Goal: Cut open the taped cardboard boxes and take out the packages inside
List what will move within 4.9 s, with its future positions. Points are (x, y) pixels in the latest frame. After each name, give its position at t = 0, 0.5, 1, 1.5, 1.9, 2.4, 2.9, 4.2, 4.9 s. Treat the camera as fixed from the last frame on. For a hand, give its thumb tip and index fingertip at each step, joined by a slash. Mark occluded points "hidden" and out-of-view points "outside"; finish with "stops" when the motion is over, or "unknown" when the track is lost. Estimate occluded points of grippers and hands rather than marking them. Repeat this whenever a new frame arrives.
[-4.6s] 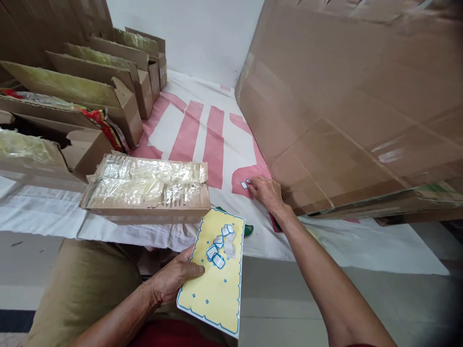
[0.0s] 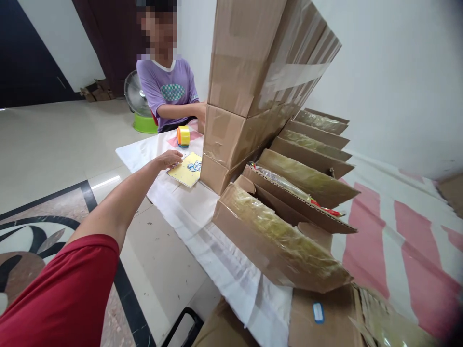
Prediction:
small taped cardboard box: (354, 320) (354, 320) (354, 320) (354, 320) outside outside stops
open cardboard box with taped flaps: (279, 236) (279, 236) (279, 236) (279, 236) (279, 236) (279, 236) hidden (297, 214) (297, 214)
left hand: (185, 156)/(184, 157) (188, 157)/(185, 154) (186, 179)/(187, 177) outside/(305, 317) outside (281, 329)/(253, 272) unknown

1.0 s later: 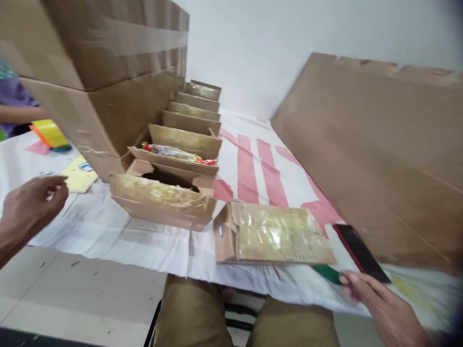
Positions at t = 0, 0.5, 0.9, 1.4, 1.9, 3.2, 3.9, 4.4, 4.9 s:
small taped cardboard box: (273, 234) (273, 234) (294, 260) (299, 252) stops
green utility knife: (327, 274) (327, 274) (327, 274) (327, 274) (317, 268) (352, 276) (344, 281) (339, 284) hidden
open cardboard box with taped flaps: (165, 196) (165, 196) (165, 196) (165, 196) hidden (190, 171) stops
left hand: (74, 185)/(77, 183) (221, 275)/(213, 236) (258, 277)/(237, 235) (201, 255)/(176, 232) unknown
right hand: (354, 267)/(347, 279) (339, 269)/(312, 251) (336, 306)/(320, 275) (329, 281)/(327, 259) (319, 271)/(314, 257) (362, 290)/(350, 272) unknown

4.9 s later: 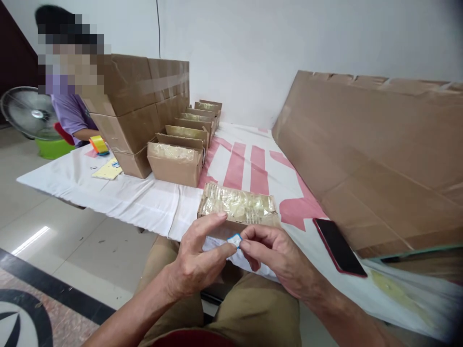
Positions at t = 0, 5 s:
left hand: (221, 248)/(239, 251) (118, 172)/(115, 169)

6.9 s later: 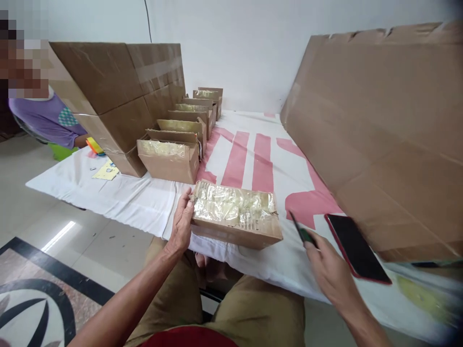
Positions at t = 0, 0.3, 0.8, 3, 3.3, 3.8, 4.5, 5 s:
small taped cardboard box: (235, 215) (240, 217) (247, 223) (239, 220) (239, 218) stops
green utility knife: (306, 236) (320, 236) (225, 196) (273, 219) (286, 221) (320, 234) hidden hidden
left hand: (190, 201)/(190, 188) (197, 199)/(196, 178) (202, 204)/(204, 185) (199, 212)/(205, 194) (199, 213)/(205, 195) (202, 208)/(203, 185) (210, 215)/(216, 217) (210, 218)/(221, 212)
right hand: (306, 241)/(299, 231) (316, 229)/(306, 220) (227, 195)/(220, 196) (285, 211)/(295, 220) (305, 222)/(301, 236) (316, 233)/(307, 225) (255, 224)/(255, 224) (249, 224)/(254, 219)

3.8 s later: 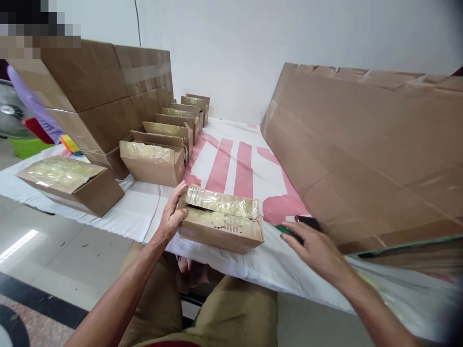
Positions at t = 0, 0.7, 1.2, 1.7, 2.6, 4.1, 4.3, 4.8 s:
small taped cardboard box: (221, 219) (216, 219) (218, 221) (221, 224) (217, 225) (217, 227) (216, 225) (221, 226)
green utility knife: (288, 231) hidden hidden hidden hidden (282, 251) stops
left hand: (185, 211)/(187, 188) (192, 217)/(198, 218) (192, 220)/(203, 214) (181, 230)/(190, 232) (221, 243)/(220, 244) (196, 251)/(197, 243) (197, 255)/(196, 247) (164, 215)/(166, 206)
right hand: (284, 231)/(278, 224) (233, 224)/(234, 224) (229, 225)/(232, 220) (252, 248)/(246, 247) (238, 246)/(237, 245) (241, 213)/(234, 206) (243, 192)/(236, 191) (236, 188)/(234, 197)

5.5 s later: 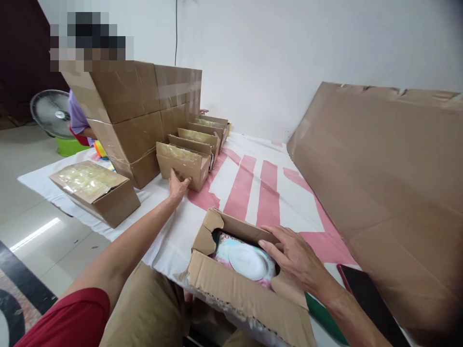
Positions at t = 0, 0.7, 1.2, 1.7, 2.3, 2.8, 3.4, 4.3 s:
small taped cardboard box: (246, 272) (244, 265) (246, 265) (248, 258) stops
pink wet wipes pack: (245, 259) (245, 259) (233, 255) (234, 247) (278, 251) (174, 172) (175, 173) (180, 175)
open cardboard box with taped flaps: (182, 165) (188, 153) stops
left hand: (191, 178)/(176, 166) (197, 195)/(194, 186) (219, 316)/(224, 288) (207, 287)/(224, 282) (203, 293)/(200, 246) (168, 186)/(162, 184) (181, 179)/(176, 175) (187, 281)/(190, 237)
right hand: (262, 238)/(258, 230) (276, 236)/(270, 227) (241, 272)/(231, 242) (240, 264)/(230, 227) (286, 258)/(288, 200) (176, 176)/(173, 150) (178, 173)/(175, 165) unknown

